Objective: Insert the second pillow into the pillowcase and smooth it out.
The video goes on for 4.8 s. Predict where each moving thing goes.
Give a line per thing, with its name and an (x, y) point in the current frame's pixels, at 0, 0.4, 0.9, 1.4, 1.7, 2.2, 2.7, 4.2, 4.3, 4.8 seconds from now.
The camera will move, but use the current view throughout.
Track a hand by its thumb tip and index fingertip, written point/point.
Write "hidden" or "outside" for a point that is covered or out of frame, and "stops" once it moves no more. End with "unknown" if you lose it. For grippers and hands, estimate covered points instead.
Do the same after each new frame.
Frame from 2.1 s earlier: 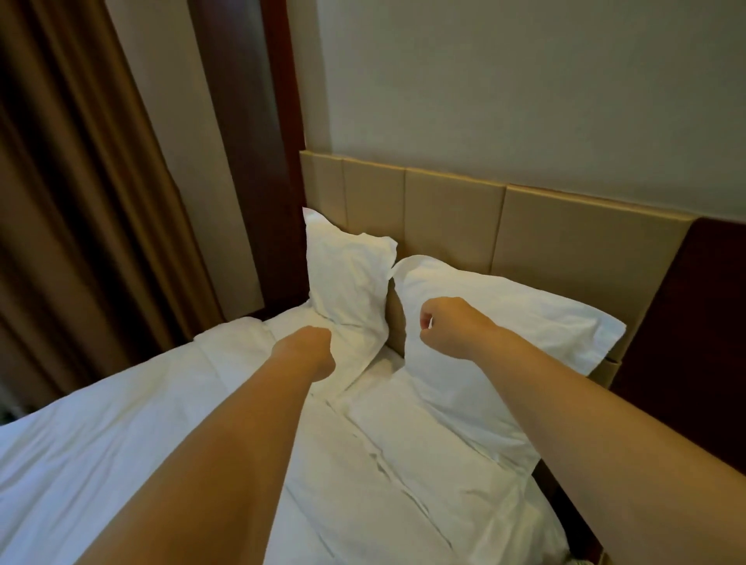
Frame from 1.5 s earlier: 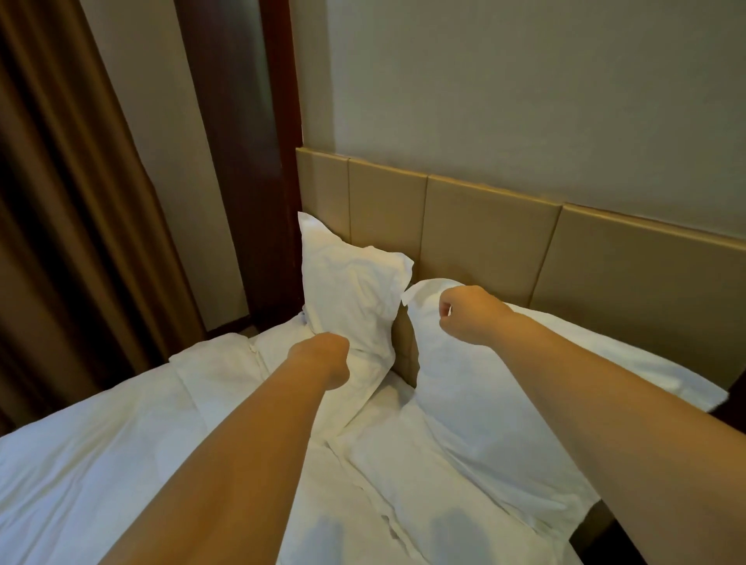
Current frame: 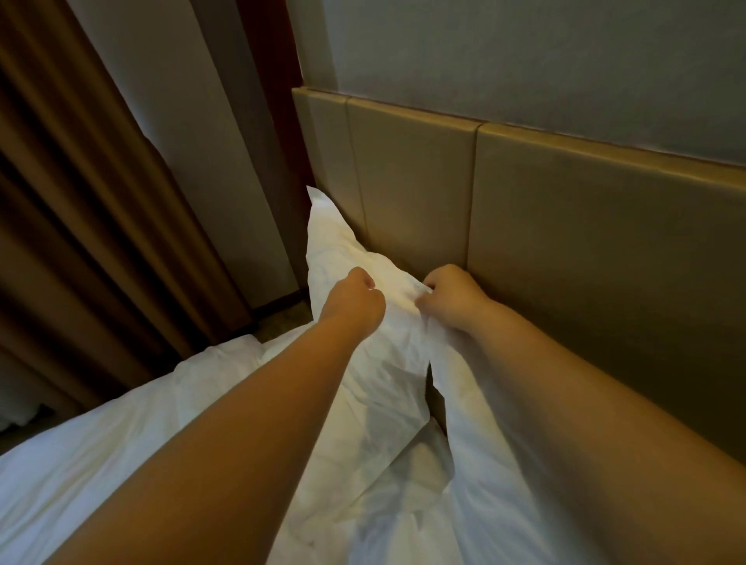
white pillow: (371, 328) (369, 305) (373, 322) stops
left hand: (373, 291)/(369, 282) (428, 272)/(425, 262) (360, 343)/(371, 311) (265, 548)/(272, 535) (298, 532)/(301, 512) (294, 544)/(293, 543) (317, 556)/(313, 557) outside outside outside
right hand: (420, 299)/(423, 311) (438, 296)/(436, 279) (416, 293)/(422, 295) (347, 543)/(350, 539) (316, 558)/(330, 555) (319, 559)/(321, 563) outside outside outside outside

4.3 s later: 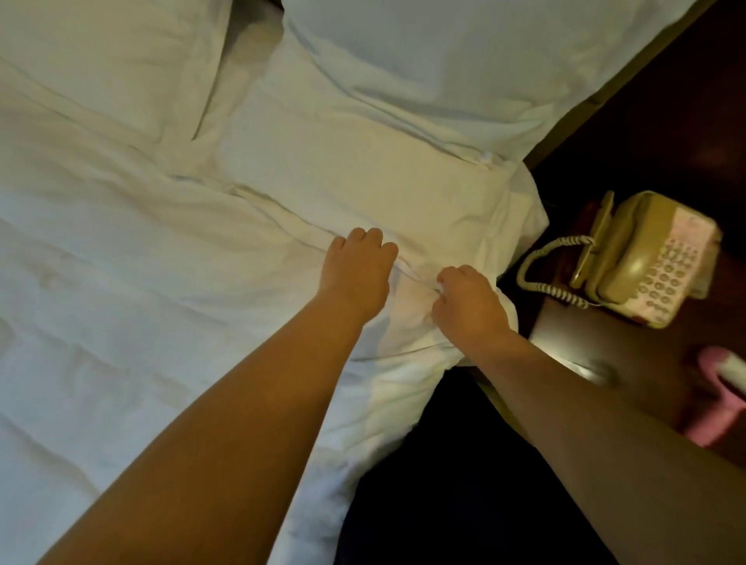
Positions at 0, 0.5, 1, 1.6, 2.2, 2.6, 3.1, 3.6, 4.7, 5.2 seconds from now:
left hand: (380, 264)/(388, 247) (392, 255)/(404, 245) (397, 270)/(403, 264) (420, 273)/(431, 275) (472, 285)/(461, 280) (336, 279)/(328, 255) (151, 277)/(153, 258) (95, 147)/(100, 152) outside outside
right hand: (447, 297)/(442, 284) (462, 296)/(451, 276) (481, 301)/(489, 296) (517, 272)/(520, 282) (543, 265)/(534, 264) (512, 226)/(500, 219) (368, 142)/(349, 148) (265, 70)/(259, 71) (105, 77)/(105, 79) (113, 88)/(109, 90)

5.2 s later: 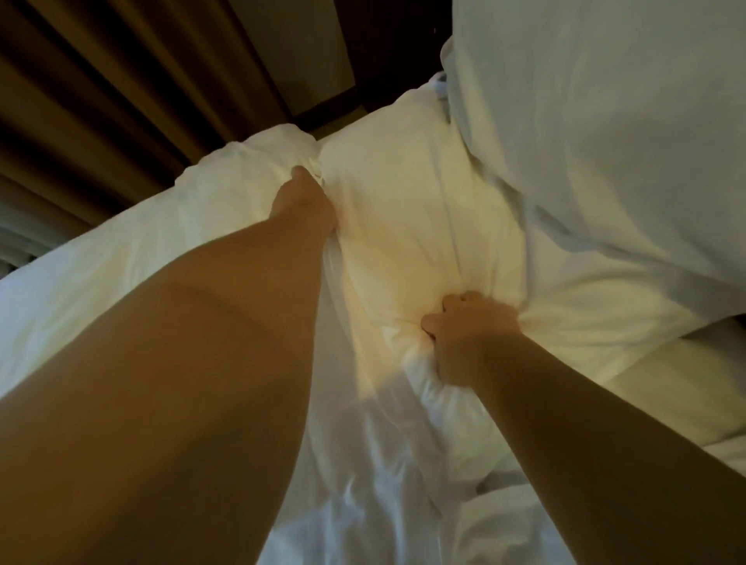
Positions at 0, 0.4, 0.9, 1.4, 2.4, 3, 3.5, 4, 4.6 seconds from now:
white pillow: (606, 128) (606, 128) (606, 128) (606, 128) (606, 128) (606, 128) (626, 125) (672, 5) outside
white pillow: (437, 256) (437, 256) (423, 245) (428, 245) (442, 239) (465, 265) (476, 295) (489, 306) (581, 299)
left hand: (328, 196)/(305, 176) (326, 185)/(312, 181) (309, 173)/(296, 162) (330, 157)/(329, 147) (385, 347)/(392, 322) (520, 472)/(519, 443) (528, 454)/(519, 437) (542, 483)/(538, 477) outside/(709, 458)
right hand: (431, 346)/(421, 329) (426, 341)/(419, 324) (427, 344)/(421, 326) (427, 339)/(425, 323) (427, 354)/(420, 330) (718, 291)/outside outside outside unknown

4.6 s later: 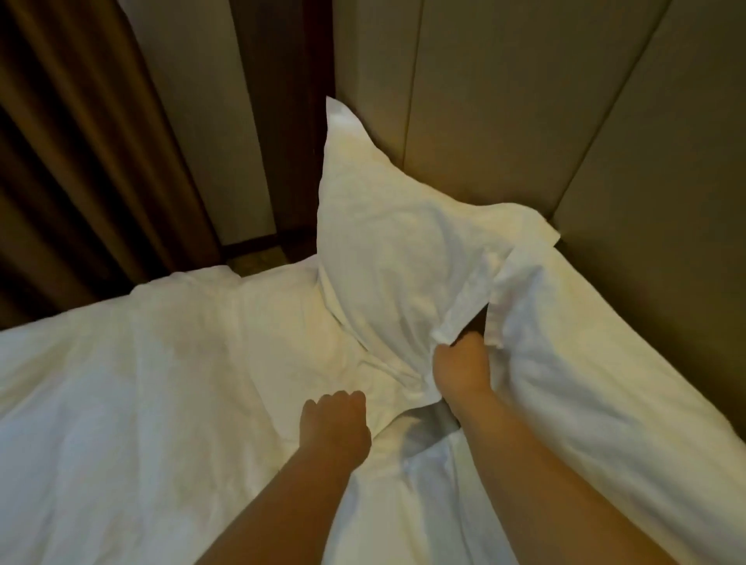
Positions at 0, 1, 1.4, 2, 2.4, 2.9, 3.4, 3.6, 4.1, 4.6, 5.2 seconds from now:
white pillow: (402, 262) (384, 265) (396, 260) (435, 234) (430, 232) stops
white pillow: (606, 390) (606, 390) (606, 390) (606, 390) (606, 390) outside (702, 541) (675, 503) (678, 563) stops
white pillow: (425, 518) (425, 518) (425, 518) (425, 518) (425, 518) (425, 518) (425, 518) (425, 518) (425, 518) (425, 518) outside
left hand: (351, 412)/(355, 404) (416, 165)/(375, 184) (390, 165)/(383, 174) (466, 154)/(453, 163) (582, 327)/(632, 300) (593, 347)/(612, 290) (698, 228)/(678, 181) (622, 256)/(613, 202) (449, 361)/(450, 337) (327, 502)/(329, 496) (368, 466)/(363, 457)
right hand: (444, 347)/(448, 346) (413, 209)/(402, 199) (442, 191)/(432, 172) (543, 159)/(539, 167) (672, 357)/(663, 378) outside outside outside (559, 475)/(564, 474) (399, 474)/(394, 463) (422, 462)/(424, 452)

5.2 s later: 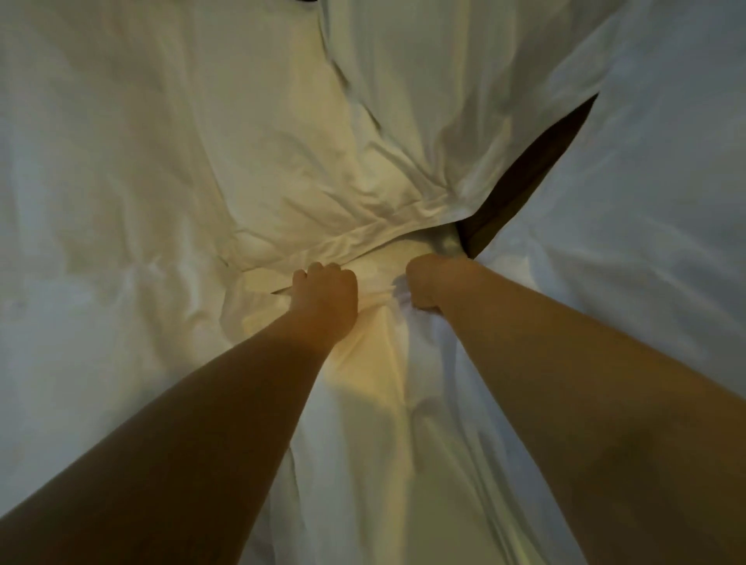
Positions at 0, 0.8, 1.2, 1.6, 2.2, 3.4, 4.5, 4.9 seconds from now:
white pillow: (449, 82) (449, 82) (449, 82) (449, 82) (449, 82) (449, 82) (449, 82) outside
white pillow: (664, 221) (664, 221) (664, 221) (664, 221) (664, 221) (735, 509) outside hidden
white pillow: (408, 431) (408, 469) stops
left hand: (349, 288)/(343, 279) outside outside unknown
right hand: (418, 298)/(421, 288) outside unknown

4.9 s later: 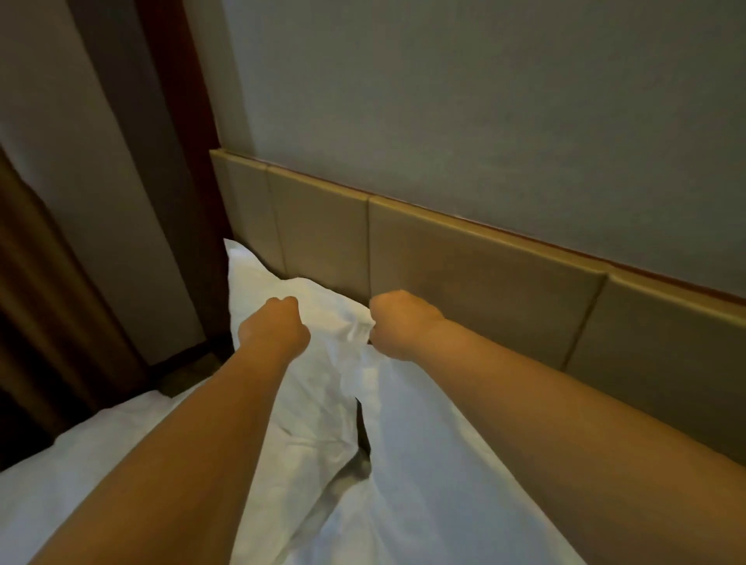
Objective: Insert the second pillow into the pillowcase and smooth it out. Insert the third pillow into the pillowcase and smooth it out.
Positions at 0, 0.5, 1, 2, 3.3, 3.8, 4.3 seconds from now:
white pillow: (303, 355) (288, 341) (298, 329) (285, 332) hidden hidden hidden
white pillow: (466, 478) (466, 478) (466, 478) (427, 433) hidden hidden hidden
left hand: (296, 320)/(291, 313) (330, 306)/(331, 297) (341, 301)/(336, 288) (334, 300)/(325, 290) unknown
right hand: (381, 327)/(379, 328) (345, 309)/(344, 305) (352, 308)/(352, 304) (372, 314)/(371, 319) unknown

